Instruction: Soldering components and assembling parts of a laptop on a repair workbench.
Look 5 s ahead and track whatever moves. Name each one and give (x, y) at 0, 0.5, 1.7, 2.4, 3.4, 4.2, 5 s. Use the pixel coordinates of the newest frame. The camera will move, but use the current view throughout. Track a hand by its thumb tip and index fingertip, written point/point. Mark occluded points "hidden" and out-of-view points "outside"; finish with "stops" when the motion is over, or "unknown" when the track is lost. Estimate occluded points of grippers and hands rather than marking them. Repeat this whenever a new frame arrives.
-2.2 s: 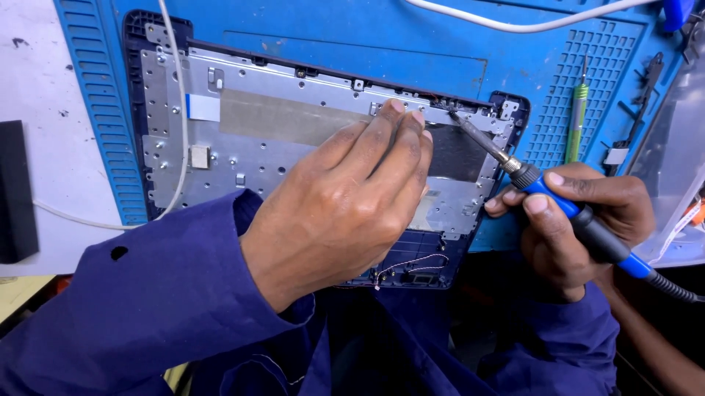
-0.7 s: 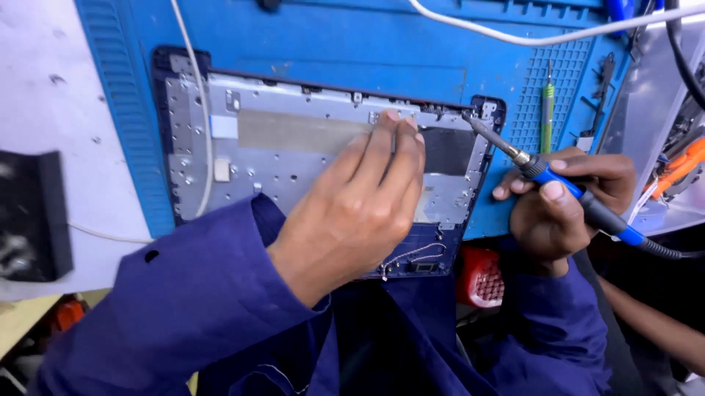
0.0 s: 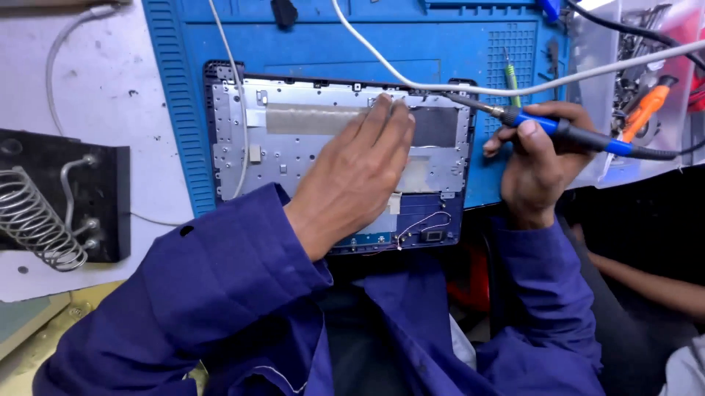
blue and black soldering iron: (544, 125) (535, 124) (529, 122) (530, 123) (559, 129) (567, 129) (567, 135)
laptop top case with metal keyboard plate: (339, 163) (339, 163) (339, 163) (339, 163) (330, 162) (355, 168) (318, 171)
left hand: (405, 155)/(410, 116) (396, 144)/(408, 110) (396, 143)/(408, 108) (398, 142)/(404, 113) (399, 111)/(426, 94) (408, 125)/(413, 136) (344, 260)/(346, 254)
right hand: (523, 120)/(530, 114) (519, 122)/(525, 114) (515, 119)/(521, 113) (512, 119)/(517, 114) (556, 125)/(548, 126) (561, 128)/(551, 124) (554, 136)/(547, 136)

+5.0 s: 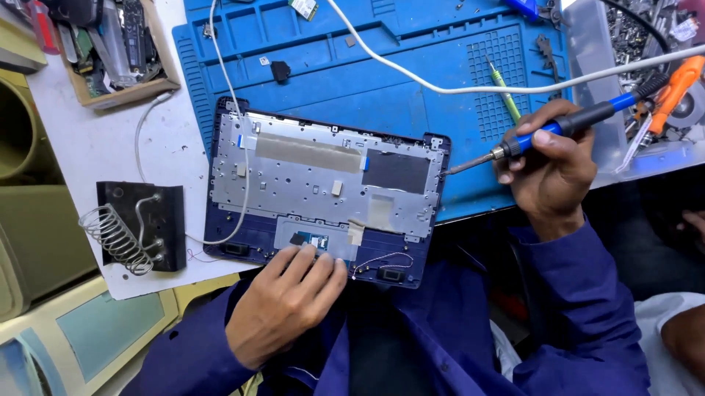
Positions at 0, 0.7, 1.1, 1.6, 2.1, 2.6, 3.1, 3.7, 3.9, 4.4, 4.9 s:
blue and black soldering iron: (546, 133) (533, 130) (528, 136) (443, 190) (239, 130) (331, 90) (305, 63) (277, 80) (308, 60) (336, 26) (386, 47)
laptop top case with metal keyboard plate: (326, 195) (323, 183) (319, 185) (315, 195) (302, 182) (305, 199) stops
left hand: (335, 270)/(336, 265) (406, 213)/(386, 152) (401, 225)/(384, 154) (400, 222)/(370, 162) (401, 221)/(370, 165) (386, 228)/(372, 173) (384, 222)/(374, 170) (385, 218)/(373, 169) (382, 219)/(371, 169) stops
right hand: (532, 135)/(527, 136) (521, 134)/(513, 130) (519, 141)/(519, 134) (467, 194)/(435, 179) (231, 138)/(223, 120) (304, 103)/(294, 82) (276, 70)/(257, 44) (268, 82)/(241, 71) (288, 69)/(269, 48) (316, 7)/(311, 22) (389, 25)/(370, 34)

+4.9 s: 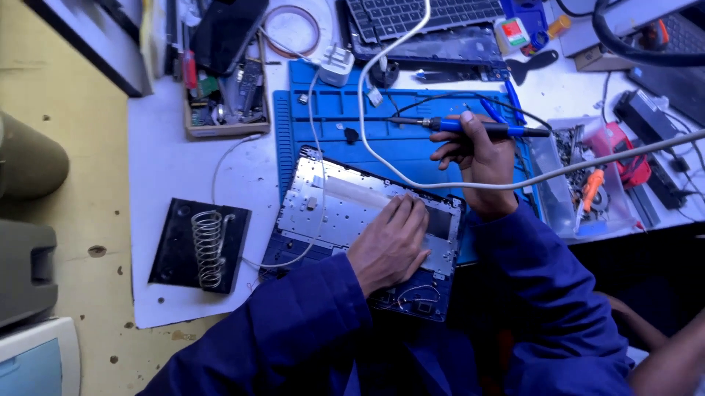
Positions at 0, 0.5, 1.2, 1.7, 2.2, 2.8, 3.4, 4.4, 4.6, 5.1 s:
blue and black soldering iron: (457, 126) (501, 167) (547, 195) (567, 221) (575, 222) (535, 197) (505, 210) (502, 216) stops
laptop top case with metal keyboard plate: (363, 231) (369, 229) (378, 228) (404, 240) (421, 247) (369, 231) (368, 231) (361, 225) stops
left hand: (431, 252)/(425, 210) (436, 249)/(431, 205) (438, 257)/(435, 216) (440, 266)/(443, 225) (439, 254)/(449, 226) (434, 247)/(425, 208) (428, 246)/(423, 213) (435, 248)/(424, 208) (437, 255)/(423, 208) (438, 256)/(423, 208)
right hand: (465, 114)/(445, 118) (510, 161)/(491, 159) (549, 199)/(544, 185) (558, 210)/(559, 200) (567, 219)/(570, 205) (520, 187)/(531, 180) (496, 204)/(500, 180) (491, 210)/(489, 206) (488, 210)/(486, 208) (485, 212)/(485, 210)

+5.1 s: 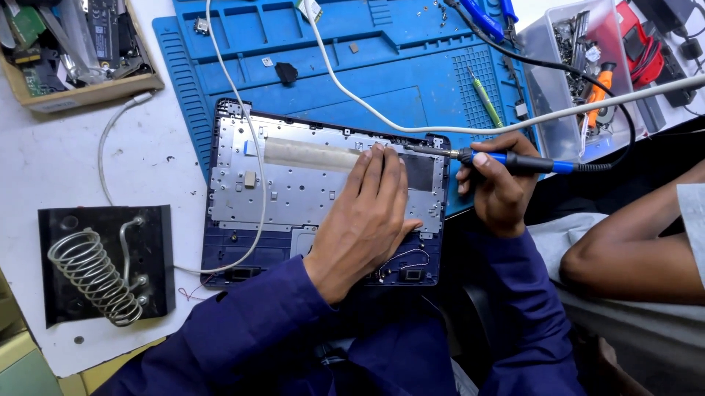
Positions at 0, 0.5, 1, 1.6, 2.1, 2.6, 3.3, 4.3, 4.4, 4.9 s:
right hand: (478, 154)/(478, 151) (478, 154)/(477, 154) (479, 156)/(480, 154) (483, 155)/(484, 155) (501, 150)/(489, 150) (474, 170)/(485, 164) stops

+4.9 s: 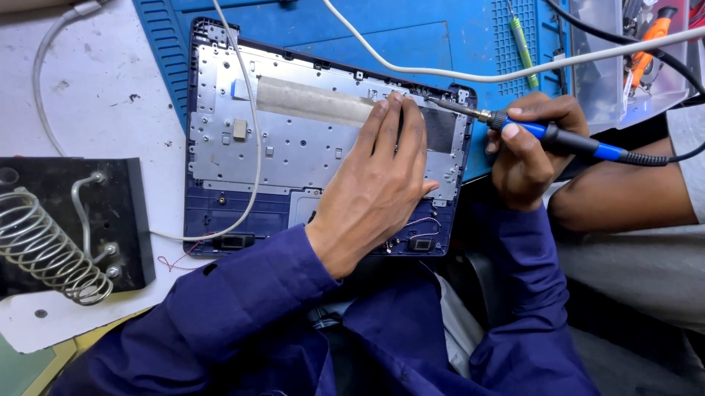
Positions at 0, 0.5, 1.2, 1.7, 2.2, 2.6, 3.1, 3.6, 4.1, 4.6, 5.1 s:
blue and black soldering iron: (530, 130) (527, 129) (528, 132) (524, 132) (538, 117) (528, 123) (525, 126) stops
right hand: (508, 124)/(518, 120) (506, 124)/(517, 120) (506, 126)/(516, 121) (502, 127)/(513, 121) (525, 109)/(530, 107) (517, 104)/(525, 114) (515, 108)/(526, 121) (511, 112)/(523, 124) (510, 111)/(520, 124) (515, 109)/(522, 120) (516, 108)/(521, 122)

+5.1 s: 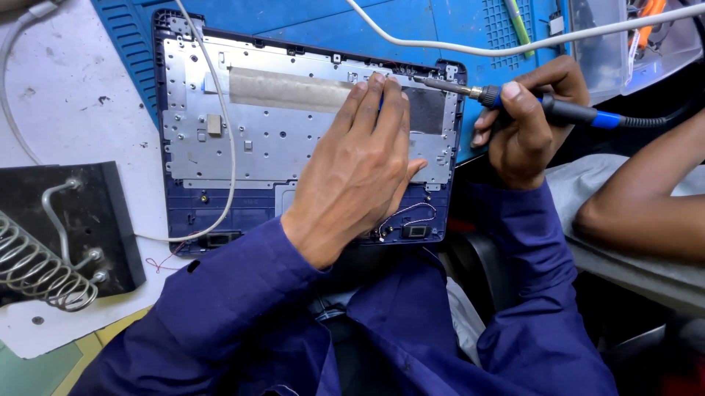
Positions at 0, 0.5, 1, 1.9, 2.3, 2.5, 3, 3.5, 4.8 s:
blue and black soldering iron: (522, 102) (516, 103) (516, 104) (516, 105) (519, 106) (519, 104) (518, 104) (520, 105) (466, 106)
left hand: (428, 159)/(400, 91) (413, 149)/(403, 94) (412, 151)/(402, 93) (416, 148)/(401, 93) (415, 148)/(401, 92) (416, 148)/(401, 93) (414, 149)/(401, 94) (412, 146)/(403, 93) (371, 123)/(395, 107)
right hand: (508, 81)/(515, 95) (503, 81)/(511, 99) (503, 82)/(511, 97) (503, 85)/(511, 97) (508, 85)/(513, 96) (507, 85)/(511, 95) (507, 84)/(511, 95) (508, 84)/(513, 96) (434, 128)/(438, 104)

